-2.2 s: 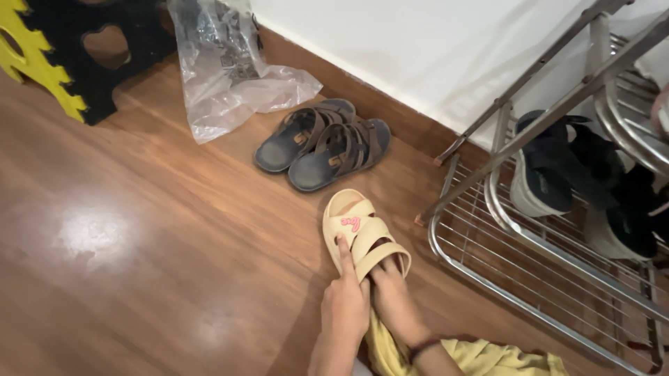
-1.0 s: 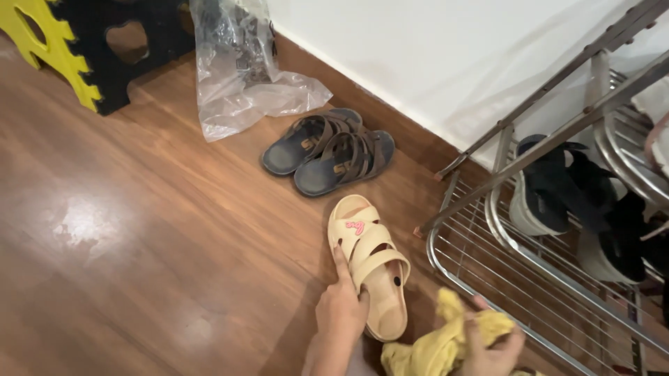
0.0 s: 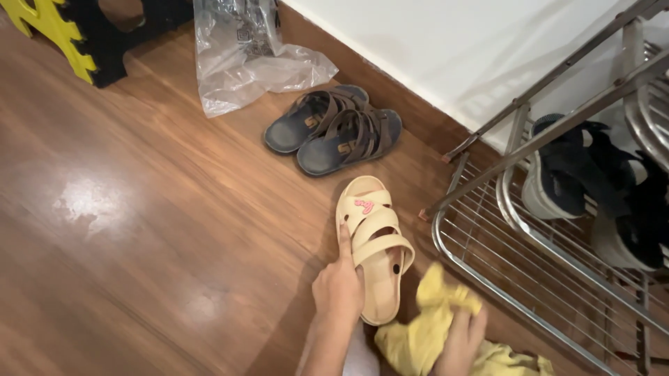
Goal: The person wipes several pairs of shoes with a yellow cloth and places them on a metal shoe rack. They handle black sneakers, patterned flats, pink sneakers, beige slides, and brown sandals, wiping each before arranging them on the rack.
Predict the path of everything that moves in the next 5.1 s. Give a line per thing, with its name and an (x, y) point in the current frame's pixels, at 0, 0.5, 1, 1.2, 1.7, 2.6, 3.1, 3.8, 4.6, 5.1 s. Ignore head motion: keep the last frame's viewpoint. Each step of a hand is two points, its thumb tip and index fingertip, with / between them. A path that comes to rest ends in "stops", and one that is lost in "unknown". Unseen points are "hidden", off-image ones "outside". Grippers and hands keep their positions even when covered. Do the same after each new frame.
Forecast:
beige slide with pink charm: (373, 249) (371, 245) (371, 250) (356, 247) (363, 253) (350, 250) (346, 236) (351, 242) (319, 243) (317, 244)
yellow cloth: (439, 332) (430, 343) (440, 344) (454, 327) (460, 320) (439, 304) (427, 311) (454, 326) (464, 339) (464, 342)
left hand: (358, 266)/(338, 222) (356, 262)/(335, 221) (338, 258)/(341, 225) (325, 243)/(327, 218) (380, 236)/(391, 232) (386, 277)/(381, 250) (371, 264)/(372, 246) (379, 263)/(376, 251) (348, 238)/(325, 244) (345, 235)/(324, 237)
right hand: (456, 301)/(456, 288) (387, 292)/(391, 272) (404, 344)/(411, 330) (470, 300)/(445, 296) (402, 243)/(409, 237) (333, 241)/(329, 232) (389, 230)/(388, 215) (439, 240)/(424, 232) (381, 271)/(372, 256) (369, 288)/(373, 262)

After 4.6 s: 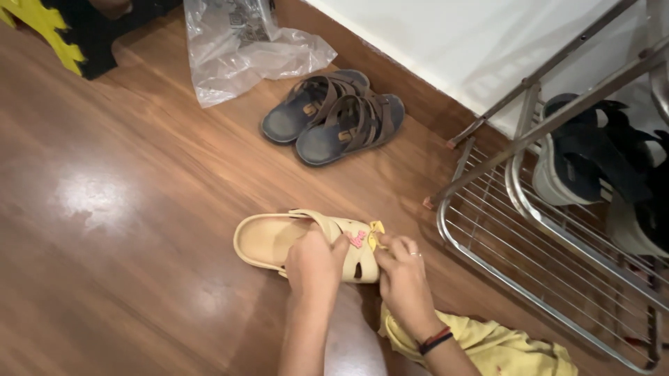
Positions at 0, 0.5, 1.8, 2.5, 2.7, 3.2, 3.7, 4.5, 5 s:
beige slide with pink charm: (318, 242) (315, 243) (317, 246) (311, 247) (312, 246) (354, 236) (355, 240) (359, 215) (396, 237)
yellow cloth: (470, 343) (470, 345) (449, 334) (437, 344) (429, 343) (458, 290) (415, 324) (418, 310) (427, 301)
left hand: (348, 236)/(324, 243) (345, 234)/(323, 235) (344, 231)/(326, 234) (335, 225)/(314, 230) (340, 223)/(323, 235) (398, 263)/(387, 235) (389, 265)/(385, 237) (367, 261)/(373, 252) (408, 285)/(404, 295)
right hand: (383, 271)/(373, 255) (370, 289)/(375, 262) (383, 232)/(381, 233) (389, 272)/(392, 278) (384, 321)/(395, 312) (508, 244)/(507, 230) (343, 250)/(335, 238) (471, 275)/(466, 270) (403, 202)/(405, 182)

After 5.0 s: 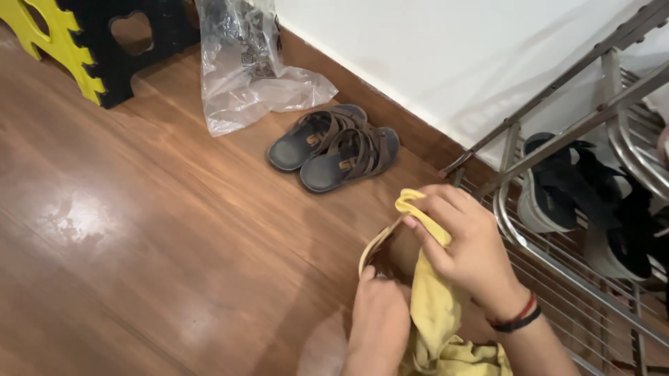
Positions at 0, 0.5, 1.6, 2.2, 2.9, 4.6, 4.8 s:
beige slide with pink charm: (402, 254) (423, 250) (363, 233) (343, 252) (338, 205) (288, 264) (288, 264)
yellow cloth: (437, 308) (453, 310) (410, 334) (424, 335) (422, 303) (522, 370) outside
left hand: (415, 298)/(411, 309) (416, 296)/(416, 307) (372, 279)/(373, 269) (370, 285)/(347, 251) (332, 232)/(350, 212) outside outside
right hand: (413, 221)/(414, 203) (488, 217)/(485, 215) (424, 288)/(431, 276) (462, 316)/(450, 306) (401, 261)/(414, 242) outside outside

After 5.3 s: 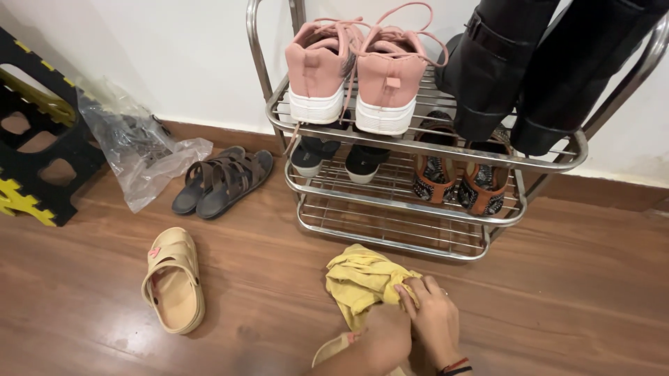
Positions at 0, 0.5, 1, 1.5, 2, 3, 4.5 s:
beige slide with pink charm: (350, 358) (318, 298) (288, 288) (288, 285) (274, 289) (275, 288) (263, 270)
yellow cloth: (366, 284) (376, 285) (368, 292) (364, 292) (368, 286) (306, 263) (350, 273)
left hand: (399, 340)/(397, 334) (330, 283)/(333, 279) (298, 290)/(308, 286) (264, 267)/(282, 272) (260, 264)/(281, 254) (259, 263)/(282, 249) (220, 261)/(259, 239)
right hand: (399, 288)/(407, 284) (388, 294)/(397, 290) (387, 297)/(396, 291) (387, 298)/(396, 290) (359, 312)/(359, 296) (253, 262)/(252, 252) (297, 298)/(305, 282)

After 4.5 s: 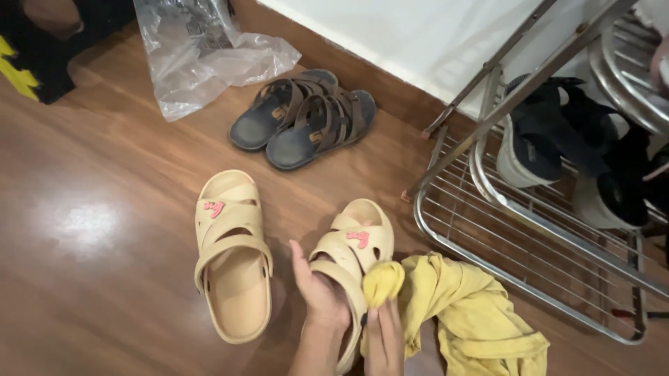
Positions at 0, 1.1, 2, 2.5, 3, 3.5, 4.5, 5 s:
beige slide with pink charm: (351, 276) (345, 267) (343, 266) (337, 270) (352, 278) (357, 250) (352, 250) (353, 265)
yellow cloth: (460, 311) (464, 311) (459, 297) (448, 280) (449, 284) (459, 299) (442, 295) (452, 295)
left hand: (291, 244)/(347, 225) (289, 248)/(330, 222) (293, 244)/(329, 221) (389, 263)/(390, 251) (406, 294)/(402, 278) (394, 279)/(391, 272) (387, 267)/(385, 252) (312, 232)/(350, 211)
right hand: (372, 316)/(380, 294) (372, 300)/(376, 268) (373, 277)/(375, 258) (455, 227)/(454, 210) (346, 235)/(347, 239) (521, 251)/(494, 260) (459, 254)/(462, 246) (471, 332)/(472, 317)

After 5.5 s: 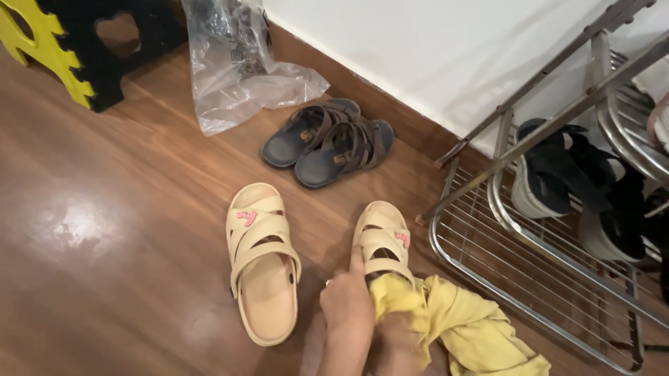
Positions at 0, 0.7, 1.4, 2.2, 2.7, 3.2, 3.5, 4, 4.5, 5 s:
beige slide with pink charm: (383, 272) (389, 268) (382, 254) (387, 258) (386, 258) (388, 260) (388, 258) (385, 259) (388, 261) (362, 235)
yellow cloth: (460, 324) (476, 319) (467, 312) (477, 322) (475, 322) (478, 326) (477, 329) (480, 340) (477, 335) (493, 352)
left hand: (369, 283)/(353, 247) (365, 274)/(361, 268) (370, 264)/(363, 254) (371, 261)/(359, 244) (373, 263)/(360, 244) (369, 261)/(358, 244) (370, 263)/(357, 245) (372, 269)/(358, 245) (371, 265)/(358, 244) (372, 245)/(357, 216)
right hand: (374, 364)/(379, 341) (361, 273)/(366, 256) (366, 234)/(367, 213) (368, 227)/(376, 210) (361, 225)/(372, 193) (368, 265)/(370, 246) (382, 328)/(384, 305) (376, 297)/(377, 265) (389, 344)/(386, 327) (538, 343)/(546, 344)

